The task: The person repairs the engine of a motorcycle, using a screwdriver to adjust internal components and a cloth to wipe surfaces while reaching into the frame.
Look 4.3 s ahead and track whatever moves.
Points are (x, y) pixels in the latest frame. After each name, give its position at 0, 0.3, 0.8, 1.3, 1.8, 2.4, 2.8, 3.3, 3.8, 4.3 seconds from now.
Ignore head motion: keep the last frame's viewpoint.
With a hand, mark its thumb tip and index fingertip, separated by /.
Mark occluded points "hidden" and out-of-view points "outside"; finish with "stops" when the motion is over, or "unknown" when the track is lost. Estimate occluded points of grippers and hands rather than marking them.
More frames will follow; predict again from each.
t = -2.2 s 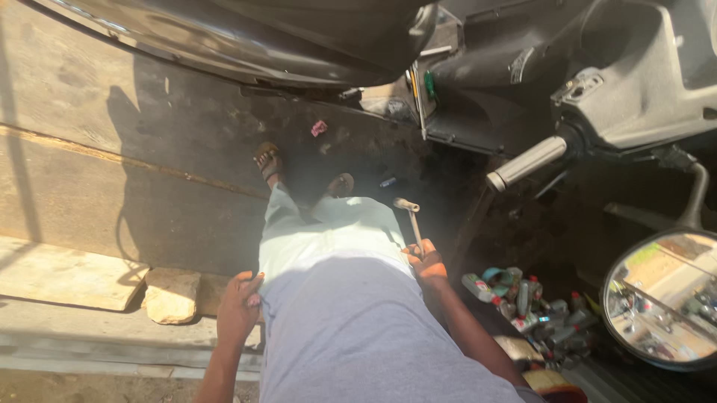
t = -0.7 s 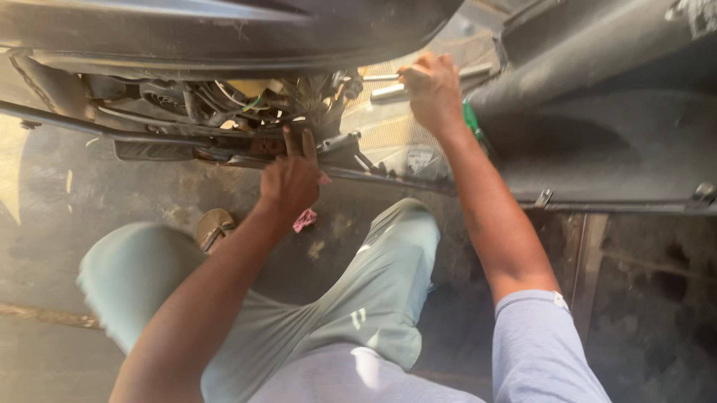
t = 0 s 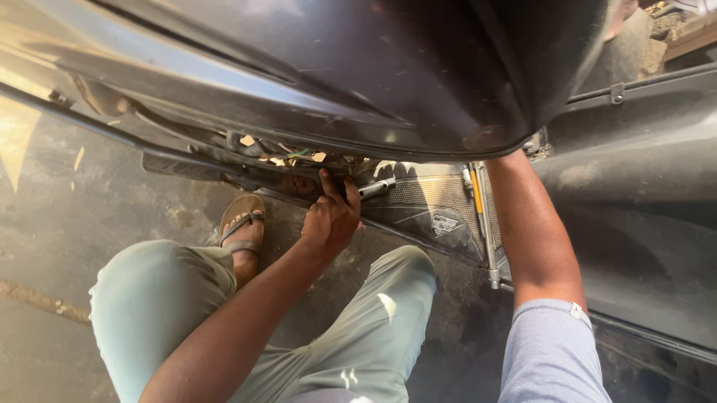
left hand: (357, 220)/(343, 180) (358, 221)/(344, 181) (337, 196)/(341, 177) (349, 193)/(344, 170) (364, 208)/(348, 167) (362, 210)/(349, 169) (362, 205)/(348, 165) (361, 199)/(351, 165) (350, 187)/(347, 164) (352, 181)/(349, 159)
right hand: (467, 80)/(465, 75) (459, 89)/(459, 84) (454, 92)/(455, 87) (442, 99)/(444, 92) (437, 91)/(440, 83) (436, 99)/(440, 90) (421, 107)/(426, 97) (420, 109)/(426, 98) (436, 92)/(444, 83) (428, 98)/(436, 88)

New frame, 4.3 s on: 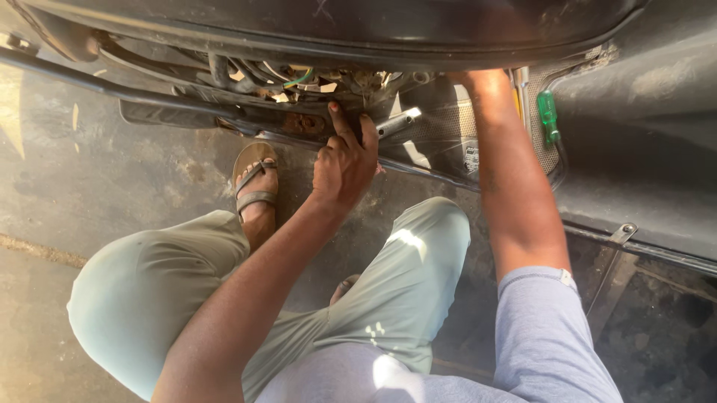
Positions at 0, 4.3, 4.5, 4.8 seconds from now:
left hand: (362, 139)/(357, 113) (361, 143)/(364, 115) (365, 147)/(364, 118) (373, 157)/(366, 119)

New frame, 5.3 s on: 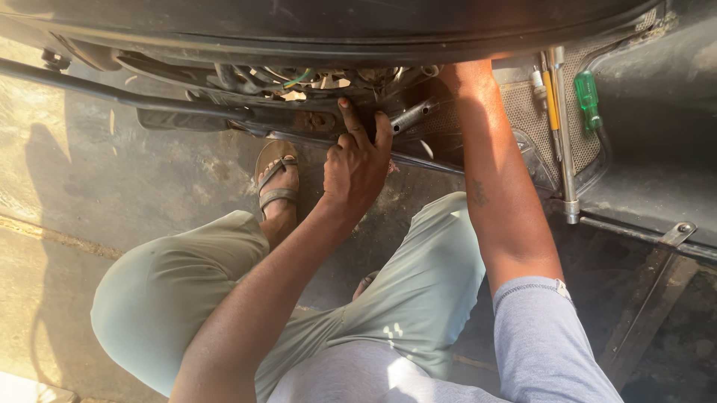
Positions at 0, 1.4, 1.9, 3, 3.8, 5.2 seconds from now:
metal socket wrench: (430, 71) (412, 61) (435, 70) hidden (425, 81) (431, 57)
pink cleaning cloth: (391, 167) (373, 233) (421, 354) (456, 274) (459, 273) (458, 256)
left hand: (374, 141)/(374, 112) (382, 221)/(387, 159) (409, 342)/(467, 260) (444, 266)/(495, 215) (446, 270)/(494, 218) (441, 246)/(474, 210)
right hand: (430, 40)/(444, 12) (439, 23)/(428, 22) (479, 12)/(461, 13) outside (445, 18)/(433, 28) (453, 16)/(436, 29)

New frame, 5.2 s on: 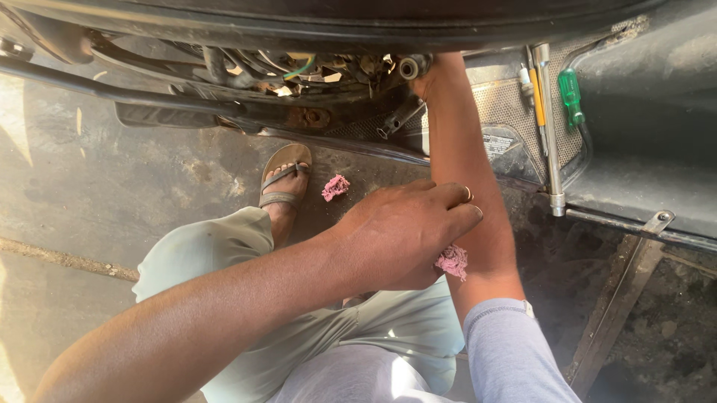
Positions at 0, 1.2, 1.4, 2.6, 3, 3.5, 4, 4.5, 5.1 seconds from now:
metal socket wrench: (413, 67) (411, 66) (416, 60) (408, 56) (412, 61) (410, 65) (414, 64) (400, 59) (423, 82)
pink cleaning cloth: (451, 262) (439, 241) (436, 238) (427, 221) (420, 209) (389, 148) (397, 169) (402, 142) (398, 173)
left hand: (436, 254)/(465, 219) (418, 236)/(446, 207) (415, 233)/(442, 204) (409, 224)/(429, 193) (401, 214)/(427, 177) (394, 137)/(346, 62) (400, 152)/(342, 66) (401, 140)/(356, 51) (400, 137)/(366, 96)
right hand: (433, 29)/(417, 41) (419, 31)/(412, 38) (433, 27)/(418, 34) (414, 6)/(404, 3) (418, 21)/(408, 19) (414, 7)/(408, 5) (415, 2)/(404, 8) outside (449, 37)/(443, 28)

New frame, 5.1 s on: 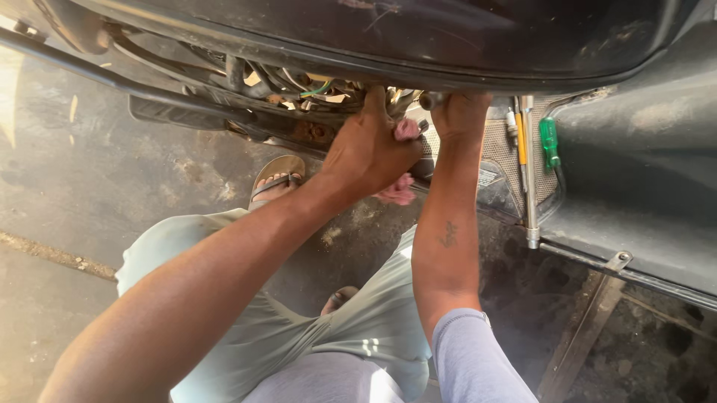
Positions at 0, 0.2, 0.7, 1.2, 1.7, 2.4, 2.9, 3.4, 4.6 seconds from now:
pink cleaning cloth: (400, 179) (412, 179) (420, 152) (416, 148) (416, 158) (411, 159) (409, 156) (440, 186) (439, 131)
left hand: (408, 145)/(379, 102) (438, 141)/(379, 94) (426, 103)/(423, 99) (412, 113)/(409, 104) (413, 122)/(407, 113) (410, 121)/(410, 111) (407, 118)/(406, 94) (448, 186)/(434, 162) (446, 129)/(443, 124)
right hand: (460, 64)/(456, 55) (450, 65)/(445, 57) (444, 74)/(425, 77) (445, 88)/(430, 87) (458, 69)/(431, 61) (421, 83)/(415, 80) (450, 82)/(437, 81) (492, 124)/(509, 118) (445, 101)/(443, 93)

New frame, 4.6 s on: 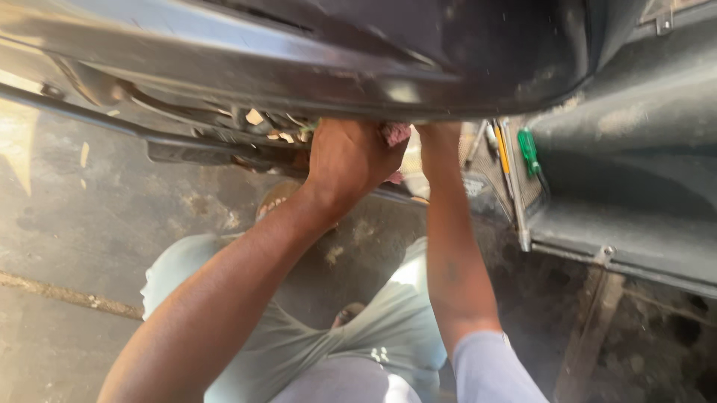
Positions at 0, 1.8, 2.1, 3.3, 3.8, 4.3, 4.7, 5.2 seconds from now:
metal socket wrench: hidden (450, 115) (404, 91) hidden hidden hidden hidden hidden
pink cleaning cloth: (395, 138) (400, 171) (357, 154) (337, 243) hidden hidden hidden hidden
left hand: (401, 135)/(399, 131) (405, 146)/(396, 155) (365, 129)/(345, 117) (294, 142)/(305, 132) (306, 131)/(321, 122) (303, 121)/(321, 114) (309, 118)/(320, 112) (311, 115)/(325, 110)
right hand: (406, 107)/(403, 100) (409, 82)/(403, 52) (403, 55)/(384, 59) (405, 40)/(401, 44) (405, 8)/(403, 14) outside/(410, 1) outside outside/(424, 0)

